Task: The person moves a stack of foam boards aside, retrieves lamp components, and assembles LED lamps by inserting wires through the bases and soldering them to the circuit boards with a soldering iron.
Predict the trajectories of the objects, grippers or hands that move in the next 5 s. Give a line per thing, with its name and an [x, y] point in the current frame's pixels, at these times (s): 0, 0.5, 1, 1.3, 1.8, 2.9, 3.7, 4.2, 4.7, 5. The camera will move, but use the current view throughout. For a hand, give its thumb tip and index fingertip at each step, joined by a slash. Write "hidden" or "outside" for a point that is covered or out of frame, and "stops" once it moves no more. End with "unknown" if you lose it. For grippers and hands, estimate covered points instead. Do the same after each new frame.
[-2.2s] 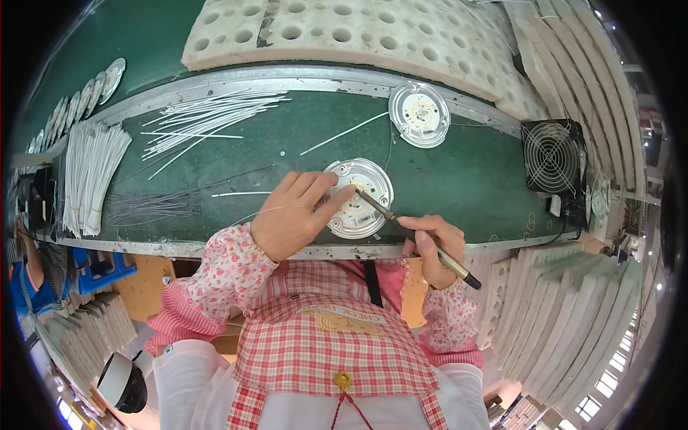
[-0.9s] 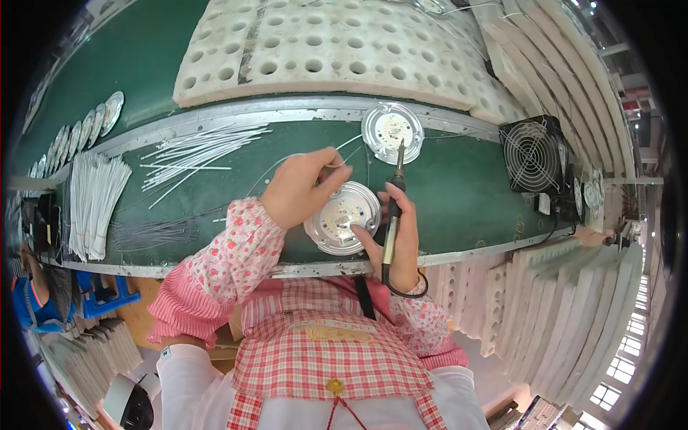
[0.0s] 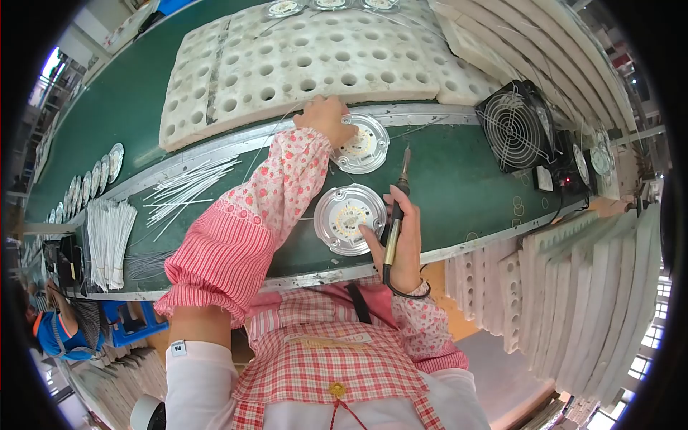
soldering iron: [398, 212] [437, 149] outside [250, 19] [308, 46] [521, 168] [537, 269] [564, 305] [434, 175] [410, 156]
round silver LED lamp base: [350, 219] [376, 163] [237, 14] [234, 29] stops
round silver LED lamp base: [360, 143] [305, 100] [190, 38] [196, 45] [194, 45] [194, 45] [194, 45] [194, 45] [194, 45] hidden
stack of silver lamp bases: [104, 171] [104, 171] [104, 171] [104, 171] [104, 170] [83, 175] [136, 139] [412, 180] [370, 187] [370, 187]
round silver LED lamp base: hidden hidden hidden hidden hidden hidden [123, 109] [401, 160] [394, 165] [391, 161]
thin solder wire: [273, 127] [269, 169] [155, 79] [162, 78] hidden hidden hidden hidden [232, 236] [168, 244]
left hand: [354, 132]/[337, 114] [299, 90]/[279, 78] [184, 37]/[171, 48] [200, 43]/[179, 47] [130, 147]/[105, 152] [87, 184]/[79, 172] [143, 171]/[144, 133] [440, 206]/[445, 176] [284, 238]/[280, 242] [209, 228]/[205, 225]
right hand: [364, 229]/[394, 189] [397, 153]/[428, 115] [245, 5]/outside [240, 29]/[243, 7] [289, 43]/[282, 13] [520, 152]/[531, 137] [531, 256]/[539, 242] [562, 292]/[568, 280] [399, 201]/[426, 146] [392, 190]/[396, 132]

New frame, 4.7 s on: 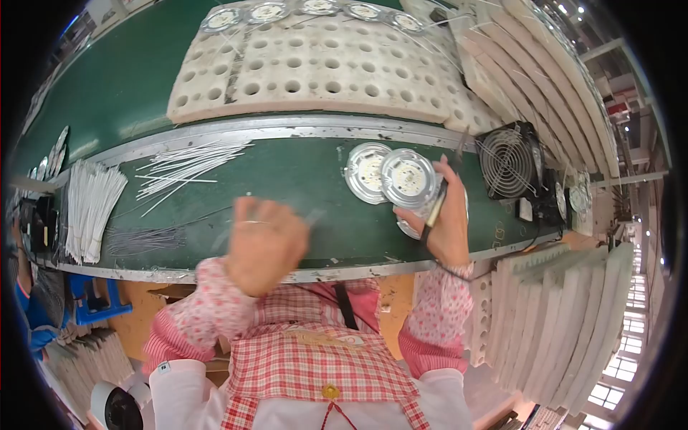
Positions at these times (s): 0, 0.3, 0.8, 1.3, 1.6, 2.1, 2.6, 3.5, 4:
soldering iron: [442, 193] [421, 173] [346, 202] [338, 211] [329, 219] [326, 216] [355, 245] [358, 234] [333, 213]
round silver LED lamp base: [407, 178] [402, 174] [329, 215] [314, 222] [299, 228] [293, 217] stops
thin solder wire: [243, 223] [163, 221] [236, 205] [230, 219] [226, 221] [204, 217] [229, 218] [237, 230] [234, 243]
short gray wire: hidden [217, 209] [296, 215] [293, 222] hidden hidden hidden hidden hidden
left hand: [297, 231]/[293, 235] [212, 211]/[209, 207] [304, 215]/[307, 207] [298, 224]/[303, 214] [289, 227]/[287, 224] [250, 200]/[245, 201] [280, 225]/[273, 222] [283, 228]/[290, 210] [274, 238]/[290, 215]
right hand: [405, 211]/[440, 167] [397, 201]/[413, 149] [346, 240]/[342, 176] [306, 269]/[333, 186] [289, 265]/[311, 200] [296, 237]/[315, 197] [343, 248]/[332, 235] [351, 234]/[340, 227] [311, 247]/[318, 202]

